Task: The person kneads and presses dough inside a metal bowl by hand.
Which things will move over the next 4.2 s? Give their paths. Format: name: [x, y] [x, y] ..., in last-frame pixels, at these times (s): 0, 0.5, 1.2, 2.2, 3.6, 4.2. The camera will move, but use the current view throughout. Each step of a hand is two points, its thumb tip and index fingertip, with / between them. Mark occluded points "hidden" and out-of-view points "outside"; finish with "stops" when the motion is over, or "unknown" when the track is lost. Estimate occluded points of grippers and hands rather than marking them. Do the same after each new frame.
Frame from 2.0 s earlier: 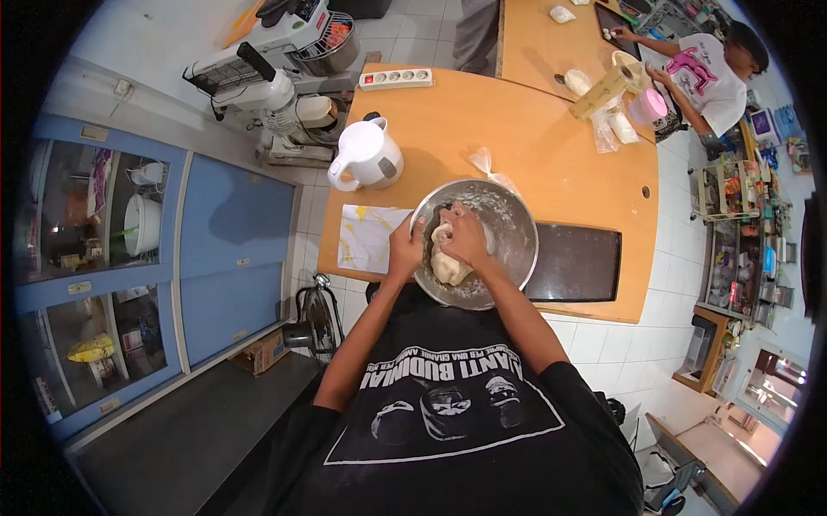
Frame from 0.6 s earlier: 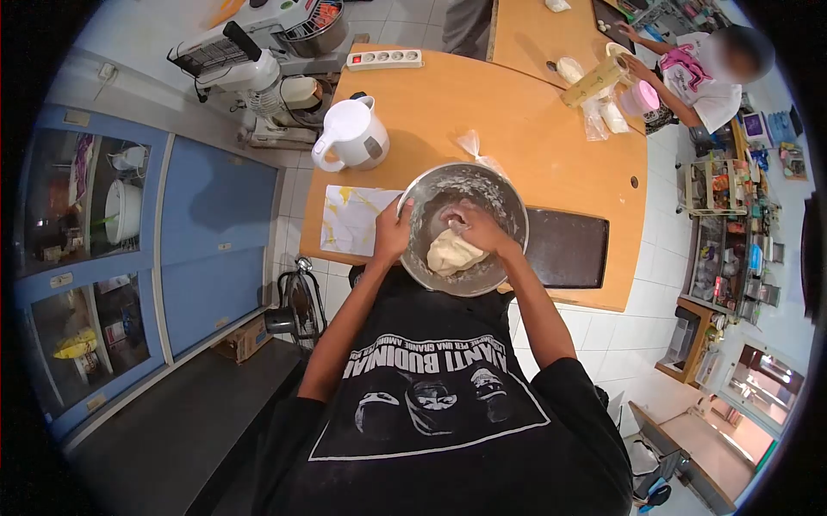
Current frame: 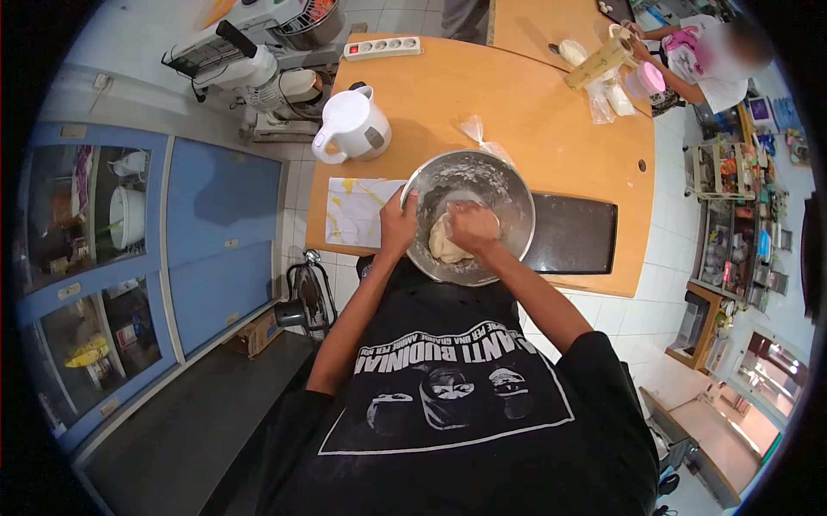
ball of pale dough: [452, 239] [454, 230] [451, 243] [450, 228] [443, 224] [443, 232]
right hand: [446, 219]/[450, 207] [438, 210]/[443, 202] [461, 254]/[449, 227] [462, 226]/[452, 197] [433, 206]/[450, 194] [428, 215]/[427, 197]

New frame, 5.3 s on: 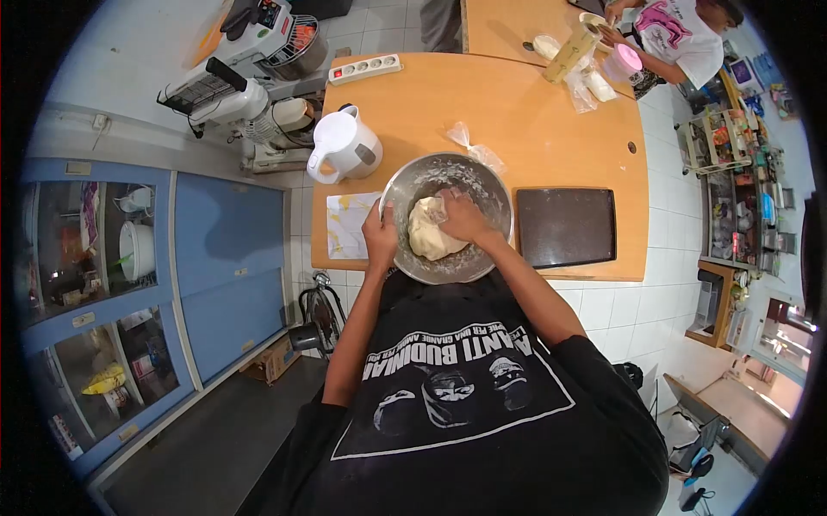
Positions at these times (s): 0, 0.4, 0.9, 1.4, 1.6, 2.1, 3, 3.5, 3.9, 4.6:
right hand: [439, 222]/[440, 194] [416, 188]/[436, 213] [409, 192]/[428, 204] [409, 196]/[417, 197] [404, 188]/[413, 193] [431, 163]/[422, 175] [397, 212]/[411, 219] [395, 204]/[405, 211] [408, 189]/[413, 200] [428, 192]/[430, 182]

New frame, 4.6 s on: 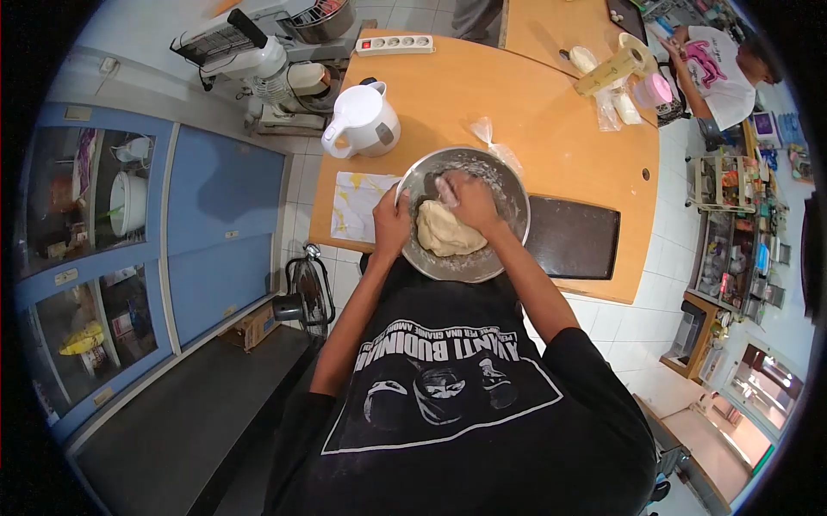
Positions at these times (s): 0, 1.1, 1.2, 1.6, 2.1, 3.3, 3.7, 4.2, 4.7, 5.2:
ball of pale dough: [448, 231] [463, 244] [465, 245] [467, 228] [457, 229] [461, 240] [458, 234] [456, 233] [463, 241] [473, 250]
right hand: [448, 185]/[451, 175] [430, 241]/[435, 231] [433, 243]/[443, 234] [451, 234]/[432, 221] [432, 192]/[450, 185] [436, 194]/[447, 199] [426, 182]/[434, 186] [464, 166]/[453, 178] [425, 209]/[435, 205] [431, 238]/[454, 239]

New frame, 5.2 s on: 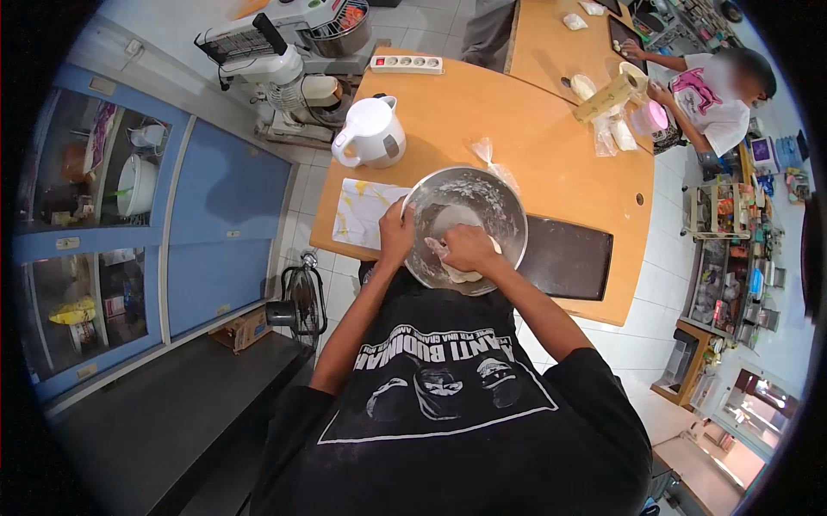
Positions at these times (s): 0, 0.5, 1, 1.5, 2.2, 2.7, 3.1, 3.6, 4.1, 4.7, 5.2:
ball of pale dough: [468, 259] [461, 250] [461, 247] [458, 244] [448, 247] [448, 243] [447, 238] [445, 239] [445, 235] stops
right hand: [428, 245]/[450, 249] [429, 221]/[442, 238] [427, 209]/[438, 223] [487, 172]/[465, 177] [446, 213]/[461, 216] [425, 216]/[437, 214] [425, 200]/[436, 207] [456, 203]/[431, 199] [426, 205]/[433, 212] [511, 191]/[464, 181] [450, 196]/[428, 202]

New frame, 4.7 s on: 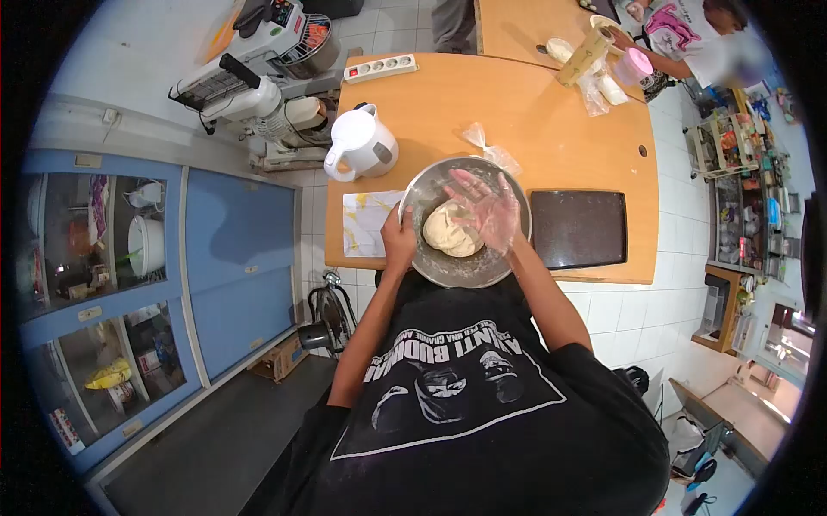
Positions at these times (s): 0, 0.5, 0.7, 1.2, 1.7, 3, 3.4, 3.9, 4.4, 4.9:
right hand: [507, 172]/[458, 172] [448, 191]/[428, 200] [434, 223]/[428, 206] [433, 249]/[426, 221] [426, 236]/[427, 217] [427, 224]/[433, 197] [427, 239]/[420, 197] [459, 172]/[421, 185] [428, 183]/[418, 202] [430, 198]/[420, 202]

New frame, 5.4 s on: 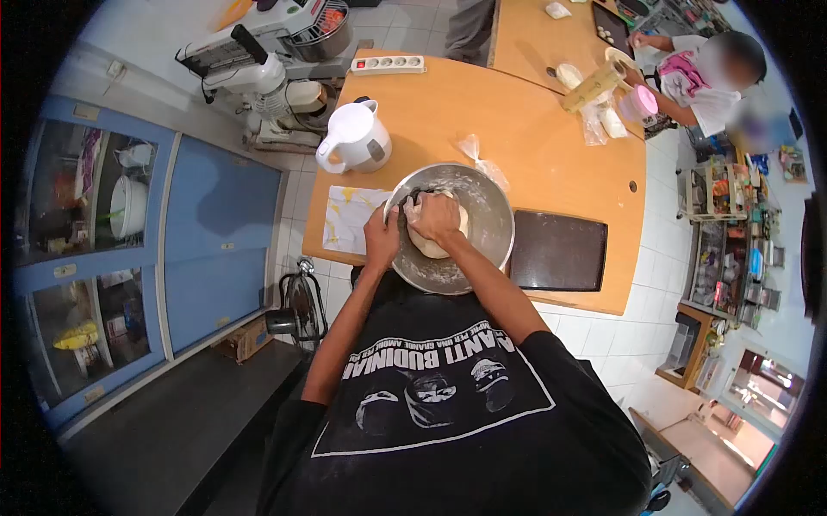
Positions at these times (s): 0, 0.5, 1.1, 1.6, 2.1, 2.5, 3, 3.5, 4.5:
right hand: [408, 202]/[423, 207] [421, 231]/[425, 201] [418, 214]/[429, 207] [406, 257]/[417, 223] [412, 233]/[425, 213] [414, 241]/[420, 203] [416, 214]/[411, 199] [459, 188]/[434, 196] [429, 254]/[429, 223]

